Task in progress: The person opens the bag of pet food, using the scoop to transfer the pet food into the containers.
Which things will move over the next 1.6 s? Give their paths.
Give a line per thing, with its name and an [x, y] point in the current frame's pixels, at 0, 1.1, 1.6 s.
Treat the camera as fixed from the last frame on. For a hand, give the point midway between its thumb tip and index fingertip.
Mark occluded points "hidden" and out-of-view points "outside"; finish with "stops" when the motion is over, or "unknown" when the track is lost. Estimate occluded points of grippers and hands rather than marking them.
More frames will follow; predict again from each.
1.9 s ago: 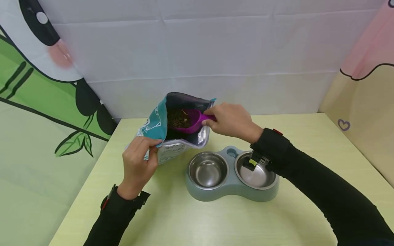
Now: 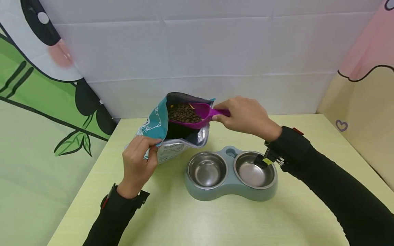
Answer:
right hand: [209, 120] [218, 118] [218, 117]

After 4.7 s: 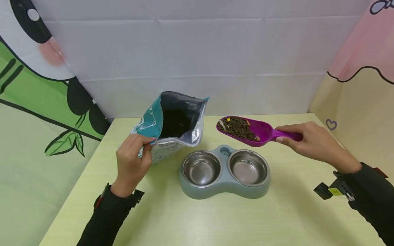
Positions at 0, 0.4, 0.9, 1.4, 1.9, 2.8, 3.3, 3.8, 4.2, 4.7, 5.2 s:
purple plastic scoop: [254, 132] [259, 136] [268, 143] [275, 153] [278, 159] stops
right hand: [269, 137] [275, 142] [284, 149] [290, 156] [292, 161] [292, 164] [292, 164] [291, 164] [291, 163] stops

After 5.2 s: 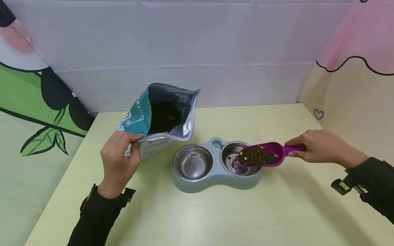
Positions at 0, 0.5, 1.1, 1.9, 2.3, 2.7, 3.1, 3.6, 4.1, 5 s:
right hand: [280, 154] [279, 153] [278, 151] [277, 151] [277, 150] [279, 148] [281, 148] stops

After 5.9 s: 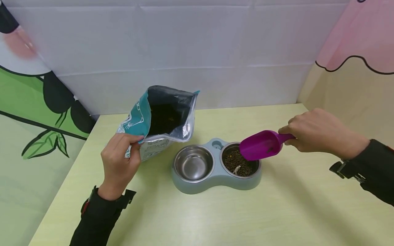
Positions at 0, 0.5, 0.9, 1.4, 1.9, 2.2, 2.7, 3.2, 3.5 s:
purple plastic scoop: [265, 144] [265, 144] [265, 145] [263, 140] [259, 130] [253, 128] [239, 127] [227, 118] [217, 114]
right hand: [280, 142] [283, 142] [282, 142] [281, 139] [280, 131] [275, 128] [259, 125] [249, 119] [243, 115]

